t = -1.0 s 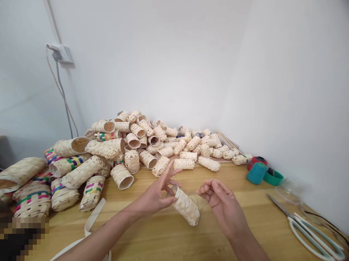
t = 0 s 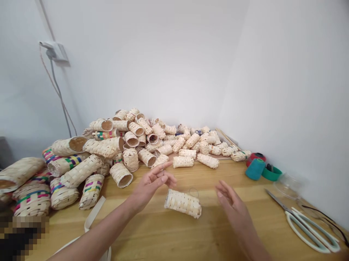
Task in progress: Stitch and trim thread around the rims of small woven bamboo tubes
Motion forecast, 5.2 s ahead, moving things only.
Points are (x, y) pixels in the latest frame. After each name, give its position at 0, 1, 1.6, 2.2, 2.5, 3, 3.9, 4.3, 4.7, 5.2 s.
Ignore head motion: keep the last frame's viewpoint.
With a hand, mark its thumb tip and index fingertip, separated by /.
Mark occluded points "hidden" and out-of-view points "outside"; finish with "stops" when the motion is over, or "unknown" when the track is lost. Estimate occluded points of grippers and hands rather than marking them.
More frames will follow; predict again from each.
small woven bamboo tube: (183, 204) (184, 203) (179, 203) (168, 208) (166, 208) (164, 209) (161, 211) (165, 210) (171, 207) (175, 199)
white-handled scissors: (300, 220) (299, 220) (262, 220) (190, 219) (189, 218) (198, 217) (178, 212) (182, 211) (182, 206) (237, 203)
thin thread with needle: (193, 192) (210, 202) (203, 202) hidden hidden hidden hidden hidden hidden (196, 198)
left hand: (167, 176)/(172, 163) (166, 172)/(171, 167) (164, 170)/(170, 165) (166, 174)/(176, 167) (166, 175)/(177, 167) (164, 174)/(175, 165) (166, 174)/(177, 166) (165, 172)/(177, 165) (164, 170)/(175, 165) (164, 167)/(170, 164)
right hand: (217, 191)/(218, 183) (304, 227)/(301, 218) unknown

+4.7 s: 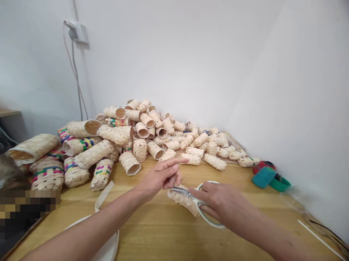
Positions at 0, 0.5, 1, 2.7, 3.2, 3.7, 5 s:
small woven bamboo tube: (184, 201) (186, 194) (198, 193) (202, 201) (201, 204) (195, 209) (191, 211)
white-handled scissors: (197, 202) (244, 207) (252, 211) stops
thin thread with needle: hidden (208, 196) (217, 199) (220, 202) hidden hidden hidden
left hand: (180, 165)/(189, 161) (178, 161)/(182, 159) (196, 157)/(196, 168) (195, 201)/(186, 205) (197, 208)/(190, 212) (197, 207)/(190, 211) (194, 202)/(189, 207)
right hand: (203, 203)/(191, 195) (247, 208)/(242, 197) (205, 182)/(198, 172) outside (205, 203)/(202, 208) (198, 198)/(193, 198) (191, 201)/(189, 207)

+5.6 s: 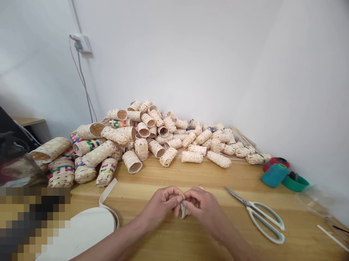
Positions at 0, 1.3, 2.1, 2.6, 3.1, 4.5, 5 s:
small woven bamboo tube: (184, 207) (186, 198) (186, 198) (187, 195) (187, 194) (179, 197) (178, 196)
left hand: (186, 196)/(183, 202) (182, 194)/(187, 198) (181, 197)/(185, 204) (178, 199)/(172, 208) (179, 201)/(176, 209) (163, 204)/(165, 208) (170, 191)/(165, 199)
right hand: (186, 203)/(183, 207) (184, 199)/(185, 208) (185, 202)/(184, 210) (186, 199)/(185, 205) (185, 201)/(179, 200) (181, 187)/(183, 196) (183, 189)/(183, 196)

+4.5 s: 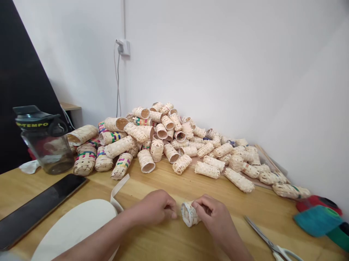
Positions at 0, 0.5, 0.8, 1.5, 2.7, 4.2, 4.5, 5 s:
small woven bamboo tube: (191, 213) (192, 213) (191, 212) (192, 207) (191, 208) (199, 206) (198, 206) (194, 203)
white-handled scissors: (274, 248) (274, 248) (274, 248) (274, 248) (274, 248) (280, 256) (277, 257) (222, 232)
left hand: (173, 216)/(174, 222) (186, 206)/(178, 213) (183, 205)/(177, 209) (194, 209)/(186, 214) (185, 211)/(183, 218) (184, 189)/(182, 195) (182, 186)/(182, 192) (179, 182)/(179, 188)
right hand: (195, 202)/(195, 214) (196, 205)/(195, 213) (197, 205)/(196, 213) (199, 206)/(198, 212) (189, 203)/(185, 200) (284, 258)/(277, 243) outside/(274, 247) (228, 239)/(218, 218)

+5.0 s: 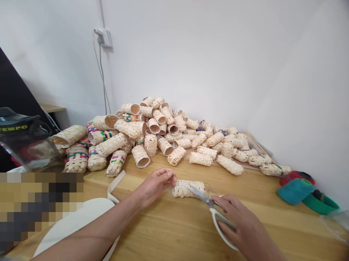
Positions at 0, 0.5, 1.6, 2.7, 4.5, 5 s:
small woven bamboo tube: (188, 189) (189, 189) (188, 188) (182, 178) (176, 173) (178, 171)
white-handled scissors: (214, 210) (203, 205) (201, 203) (245, 200) (267, 216) (267, 216)
left hand: (173, 172)/(174, 177) (173, 172)/(174, 176) (173, 172)/(174, 177) (174, 173)/(176, 178) (166, 168)/(163, 169) (175, 174)/(169, 181)
right hand: (220, 216)/(211, 199) (209, 209)/(198, 196) (207, 207)/(195, 195) (247, 203)/(242, 193) unknown

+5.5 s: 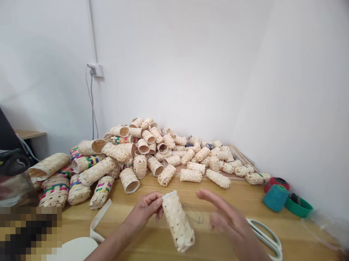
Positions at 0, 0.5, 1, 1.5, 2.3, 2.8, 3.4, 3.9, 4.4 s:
small woven bamboo tube: (178, 220) (157, 223) (171, 225) (165, 228) (159, 205) (156, 198) (164, 218) (167, 228) (168, 220)
thin thread with needle: (196, 215) (196, 215) (196, 215) hidden hidden hidden (211, 220) (214, 217) (181, 206)
left hand: (165, 199)/(166, 206) (155, 197)/(154, 208) (163, 205)/(160, 219) (172, 216)/(177, 207) (153, 184)/(151, 188) (150, 183)/(147, 183) (163, 193)/(159, 200) (168, 199)/(163, 206) (170, 210)/(169, 216)
right hand: (207, 212)/(203, 192) (195, 198)/(195, 210) (204, 192)/(198, 192) (175, 222)/(177, 225) unknown

